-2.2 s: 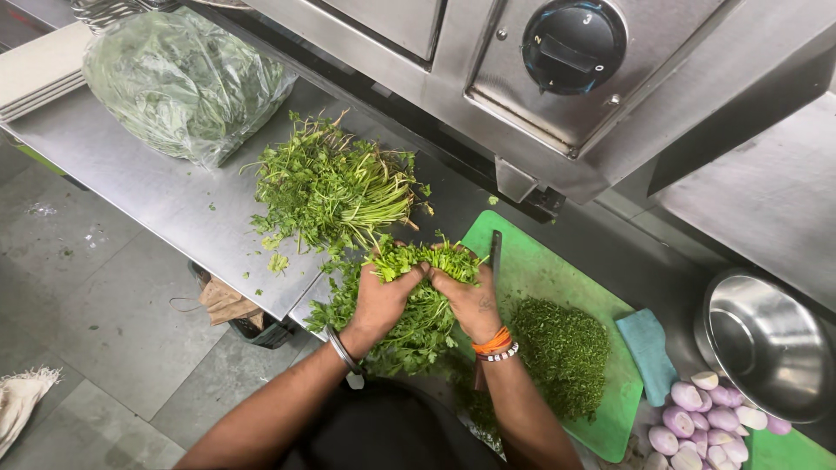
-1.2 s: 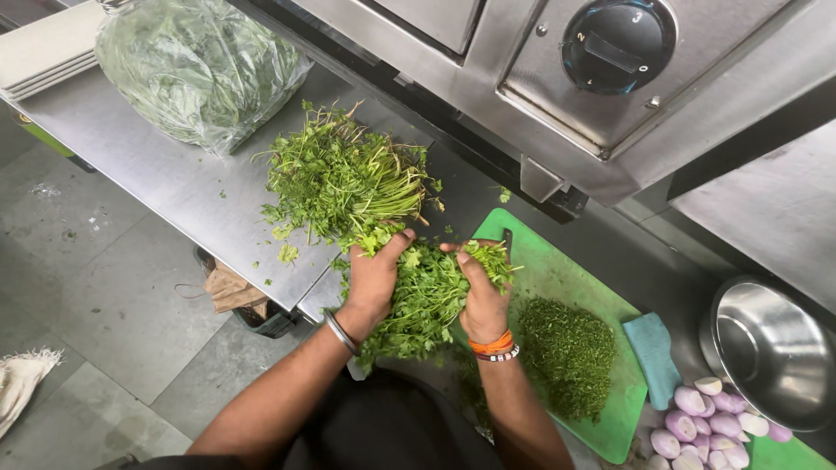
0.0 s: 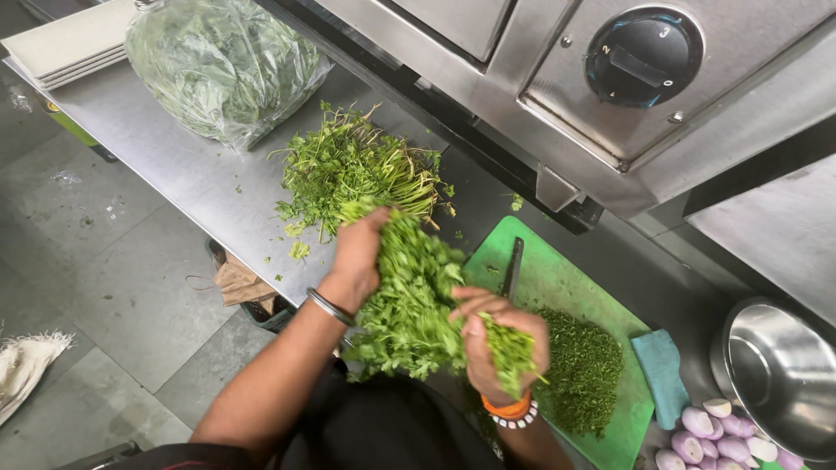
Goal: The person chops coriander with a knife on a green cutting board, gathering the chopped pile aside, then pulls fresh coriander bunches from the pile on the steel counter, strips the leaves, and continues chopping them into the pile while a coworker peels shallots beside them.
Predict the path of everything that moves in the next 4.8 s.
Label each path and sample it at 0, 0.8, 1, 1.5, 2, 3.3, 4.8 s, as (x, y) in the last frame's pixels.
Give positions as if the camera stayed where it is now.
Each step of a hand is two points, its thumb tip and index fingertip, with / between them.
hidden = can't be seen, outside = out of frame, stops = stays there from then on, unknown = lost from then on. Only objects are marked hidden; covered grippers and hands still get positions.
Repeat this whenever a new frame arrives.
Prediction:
leafy coriander bunch: (392, 268) (367, 234) (332, 222) (220, 223) (256, 240) (377, 252) (317, 230)
leafy coriander bunch: (464, 333) (579, 341) (625, 348) (645, 298) (609, 231) (562, 235) (562, 235)
left hand: (383, 209)/(396, 207) (309, 179)/(330, 170) (257, 166)/(278, 158) (160, 148)/(189, 145) (189, 192)/(204, 192) (390, 213)/(376, 203) (339, 212)/(349, 204)
right hand: (472, 317)/(492, 309) (721, 356)/(684, 354) (778, 375)/(756, 369) (621, 277)/(646, 276) (556, 173)/(555, 160) (462, 274)/(487, 235) (330, 266)/(337, 224)

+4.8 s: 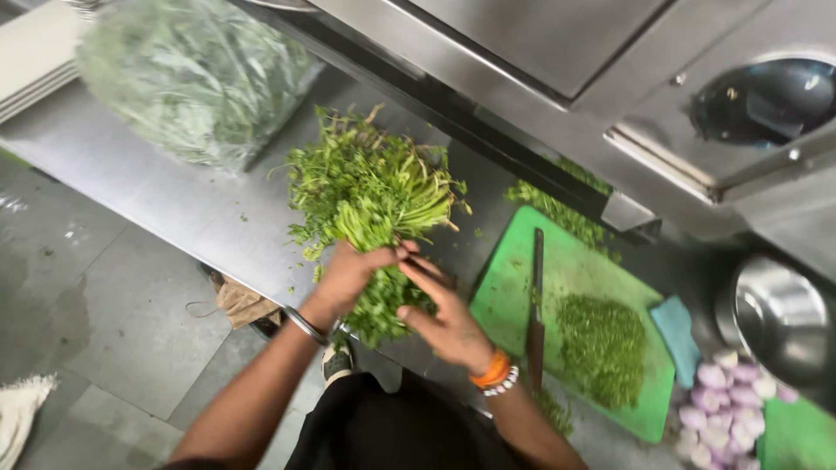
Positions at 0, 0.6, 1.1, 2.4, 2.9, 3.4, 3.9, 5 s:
leafy coriander bunch: (379, 274) (412, 261) (476, 271) (469, 277) (466, 276) (463, 275) (459, 274) (472, 272)
wooden-handled knife: (536, 313) (536, 313) (536, 313) (536, 313) (536, 313) (578, 313) (540, 331) (526, 329)
left hand: (400, 253)/(405, 240) (465, 330)/(456, 304) (516, 352)/(523, 311) (518, 332)/(520, 316) (504, 336)/(517, 330) (512, 336)/(514, 326) stops
right hand: (402, 312)/(401, 267) (531, 348)/(552, 339) (533, 351)/(552, 326) (541, 339)/(542, 314) (538, 348)/(538, 322) (573, 371)/(576, 361) (530, 393)/(542, 389) (523, 395)/(534, 389)

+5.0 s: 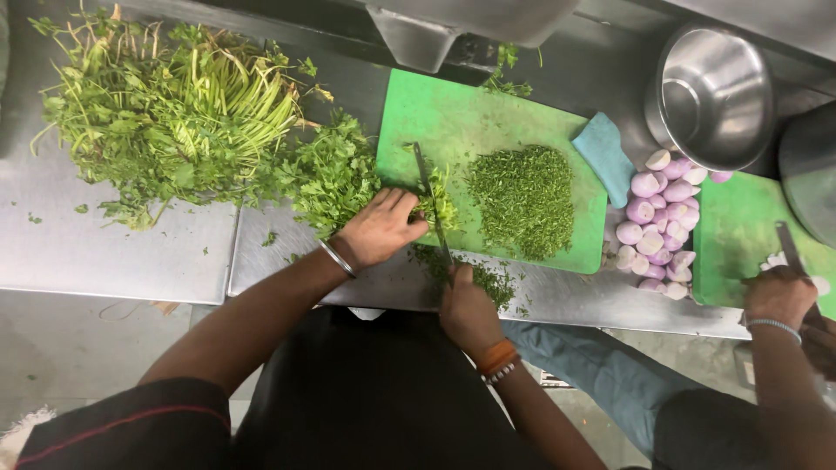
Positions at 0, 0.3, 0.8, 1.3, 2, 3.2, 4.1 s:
leafy coriander bunch: (340, 180) (341, 179) (338, 185) (326, 185) (313, 188) (124, 221) outside
wooden-handled knife: (435, 215) (436, 217) (435, 222) (435, 227) (482, 191) (468, 200) (468, 200)
left hand: (410, 232)/(415, 224) (409, 233)/(416, 228) (408, 231)/(420, 226) (396, 220)/(408, 211) (391, 223)/(400, 209) (99, 170)/(59, 156) outside
right hand: (446, 285)/(457, 273) (446, 287)/(456, 273) (445, 291)/(456, 278) (445, 291)/(456, 285) (482, 253)/(504, 233) (335, 171)/(357, 133) (282, 245)/(292, 200)

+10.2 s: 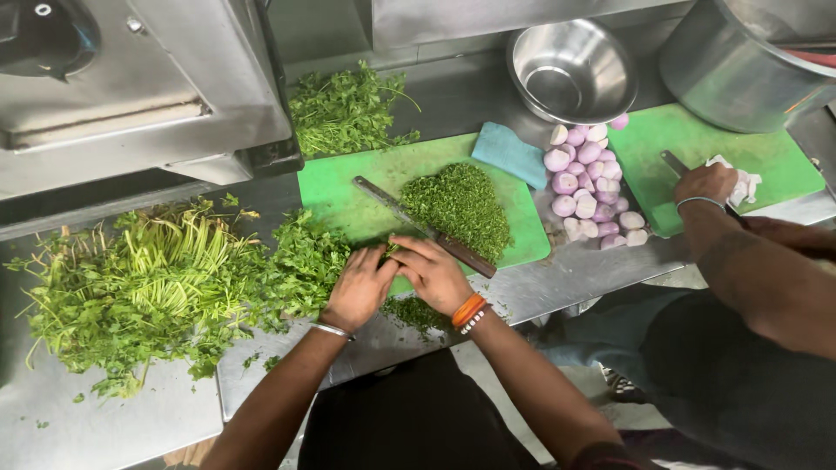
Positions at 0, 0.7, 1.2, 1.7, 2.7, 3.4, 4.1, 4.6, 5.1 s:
leafy coriander bunch: (311, 265) (315, 265) (320, 257) (353, 230) (325, 245) (341, 256) stops
wooden-handled knife: (425, 227) (425, 227) (425, 227) (425, 227) (425, 227) (439, 224) (461, 241) (458, 240) (452, 246)
left hand: (390, 276)/(392, 262) (394, 279)/(396, 253) (384, 281)/(387, 262) (398, 240)/(395, 228) (379, 280)/(396, 262) (417, 271)/(424, 260) (421, 265)/(426, 243) (415, 266)/(424, 246) (433, 288)/(424, 252)
right hand: (403, 273)/(397, 258) (406, 278)/(402, 276) (437, 277)/(432, 260) (405, 263)/(398, 251) (416, 273)/(409, 259) (478, 266)/(475, 261) (472, 307)/(491, 291) (471, 307)/(489, 291) (466, 313)/(487, 298)

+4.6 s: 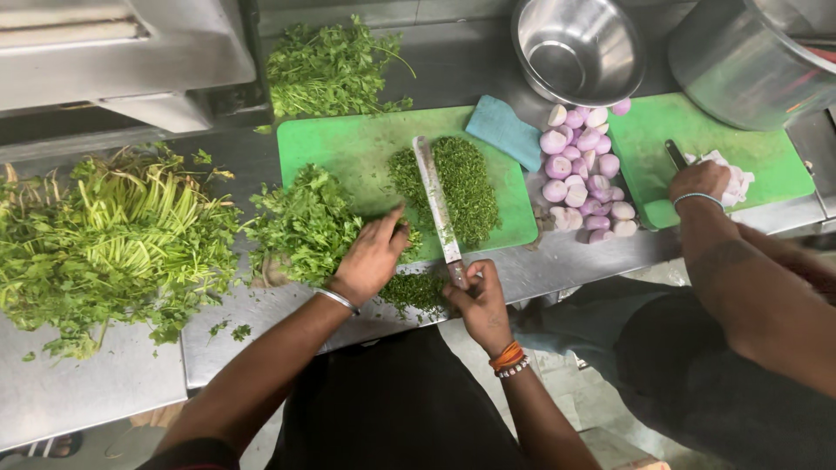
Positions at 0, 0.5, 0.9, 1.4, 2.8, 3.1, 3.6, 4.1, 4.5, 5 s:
leafy coriander bunch: (313, 231) (313, 232) (312, 226) (310, 227) (304, 216) (301, 215) (301, 217) (300, 221) (305, 226) (304, 213)
wooden-handled knife: (441, 219) (435, 226) (438, 223) (428, 225) (418, 238) (412, 232) (410, 233) stops
left hand: (394, 244)/(404, 223) (410, 269)/(403, 229) (395, 253)/(405, 230) (393, 254)/(401, 237) (398, 242)/(403, 235) (395, 240)/(401, 238) (394, 240)/(399, 239) (396, 248)/(399, 237) (386, 267)/(389, 251) (381, 249)/(397, 242)
right hand: (449, 291)/(469, 276) (444, 296)/(466, 282) (440, 296)/(450, 275) (442, 292)/(454, 279) (433, 289)/(448, 282) (432, 290)/(447, 280) (425, 286)/(441, 279) (414, 282)/(431, 275) (416, 283)/(431, 276) (420, 284)/(439, 276)

